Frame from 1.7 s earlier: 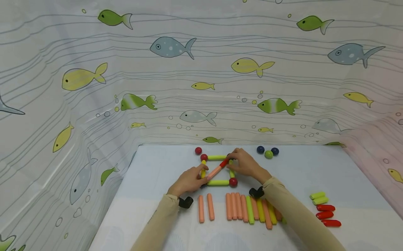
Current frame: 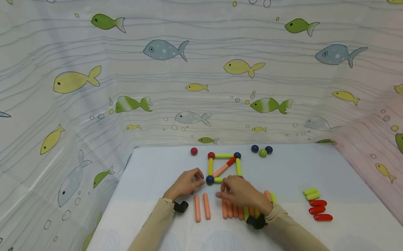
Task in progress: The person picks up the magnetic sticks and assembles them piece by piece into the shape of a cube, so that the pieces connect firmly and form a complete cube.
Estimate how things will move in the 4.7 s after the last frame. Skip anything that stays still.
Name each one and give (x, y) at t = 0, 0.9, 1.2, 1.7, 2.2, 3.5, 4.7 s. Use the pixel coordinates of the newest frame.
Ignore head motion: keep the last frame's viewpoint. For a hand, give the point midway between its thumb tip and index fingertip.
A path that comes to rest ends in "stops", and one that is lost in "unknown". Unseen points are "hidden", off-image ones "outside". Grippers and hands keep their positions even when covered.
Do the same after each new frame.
long pink magnetic stick: (207, 206) (211, 185) (212, 169) (211, 171) stops
green magnetic ball: (263, 153) (263, 153) (263, 153) (263, 153) (263, 153) (262, 154) (226, 155)
left hand: (200, 182) (196, 182) (201, 178) (206, 179) (208, 177) (207, 167) (207, 168)
right hand: (217, 194) (209, 192) (209, 175) (207, 174) (225, 168) (259, 154) (224, 155)

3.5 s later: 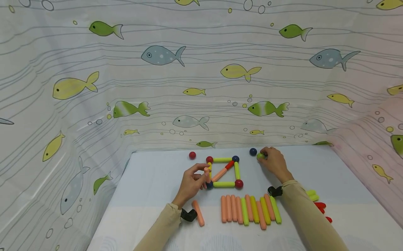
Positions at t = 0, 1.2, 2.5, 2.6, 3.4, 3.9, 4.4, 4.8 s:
green magnetic ball: (261, 157) (225, 158) (207, 166) stops
long pink magnetic stick: (224, 209) (224, 209) (224, 209) (224, 209) (224, 209) (221, 214) (225, 189) (231, 164)
right hand: (257, 156) (223, 158) (229, 167) (234, 170) (217, 204) (217, 210) (222, 188) (231, 163)

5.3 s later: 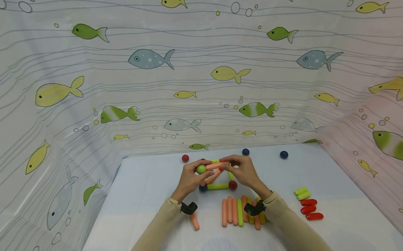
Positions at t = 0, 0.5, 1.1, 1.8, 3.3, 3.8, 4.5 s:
dark blue magnetic ball: (284, 155) (284, 155) (284, 155) (280, 155) (233, 162) stops
right hand: (217, 164) (224, 165) (249, 164) (277, 157) (228, 166) (228, 166) (227, 198)

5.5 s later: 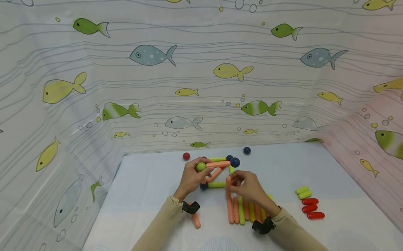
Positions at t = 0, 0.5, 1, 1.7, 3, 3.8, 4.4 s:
long pink magnetic stick: (229, 190) (234, 174) stops
long pink magnetic stick: (230, 211) (230, 211) (230, 211) (230, 211) (226, 212) (223, 203) (224, 205)
right hand: (224, 185) (230, 175) (230, 174) (230, 176) (221, 213) (217, 206) (219, 208)

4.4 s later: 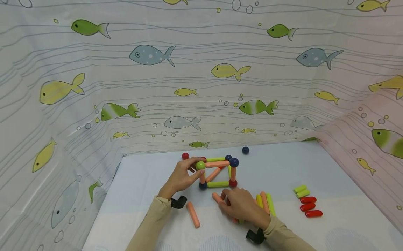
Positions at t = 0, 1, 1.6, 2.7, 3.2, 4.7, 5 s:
long pink magnetic stick: (222, 202) (217, 213) (217, 213) (217, 213) (217, 213) (216, 208) (221, 190)
short lime magnetic stick: (300, 188) (300, 188) (292, 181) (212, 175) (210, 172) stops
right hand: (217, 206) (297, 183) (289, 183) (208, 176) (206, 170) (212, 209) (215, 190)

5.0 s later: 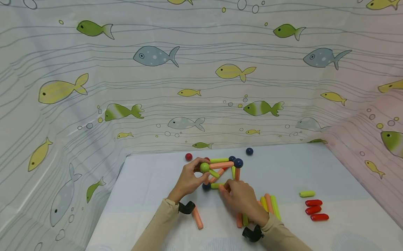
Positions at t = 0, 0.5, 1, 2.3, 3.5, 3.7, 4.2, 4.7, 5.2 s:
magnetic stick and ball frame: (221, 174) (221, 174) (221, 174) (221, 174) (222, 175) (222, 173) (226, 171) (231, 171) (233, 170)
long pink magnetic stick: (206, 178) (206, 179) (205, 178) (205, 179) (206, 180) (205, 177) (206, 163) (215, 154) hidden
green magnetic ball: (205, 167) (204, 167) (204, 167) (204, 168) (204, 169) (204, 166) (204, 153) (214, 143) (218, 140)
long pink magnetic stick: (222, 165) (222, 165) (222, 165) (222, 165) (221, 168) (221, 166) (217, 161) (219, 155) (220, 151)
dark blue magnetic ball: (238, 162) (238, 162) (238, 162) (238, 162) (239, 166) (239, 167) (230, 171) (225, 167) (223, 164)
long pink magnetic stick: (237, 174) (237, 174) (237, 174) (237, 174) (237, 177) (238, 178) (229, 182) (223, 178) (222, 175)
long pink magnetic stick: (225, 192) (225, 184) (226, 182) (228, 180) (228, 181) (227, 180) (221, 178) (219, 172) hidden
short lime magnetic stick: (214, 174) (214, 174) (214, 174) (214, 174) (214, 175) (214, 172) (211, 164) hidden hidden
left hand: (206, 169) (206, 170) (206, 170) (206, 170) (203, 189) (203, 186) (201, 172) (207, 162) (212, 160)
right hand: (219, 192) (218, 183) (217, 180) (233, 179) (231, 187) (231, 187) (223, 192) (217, 187) (216, 180)

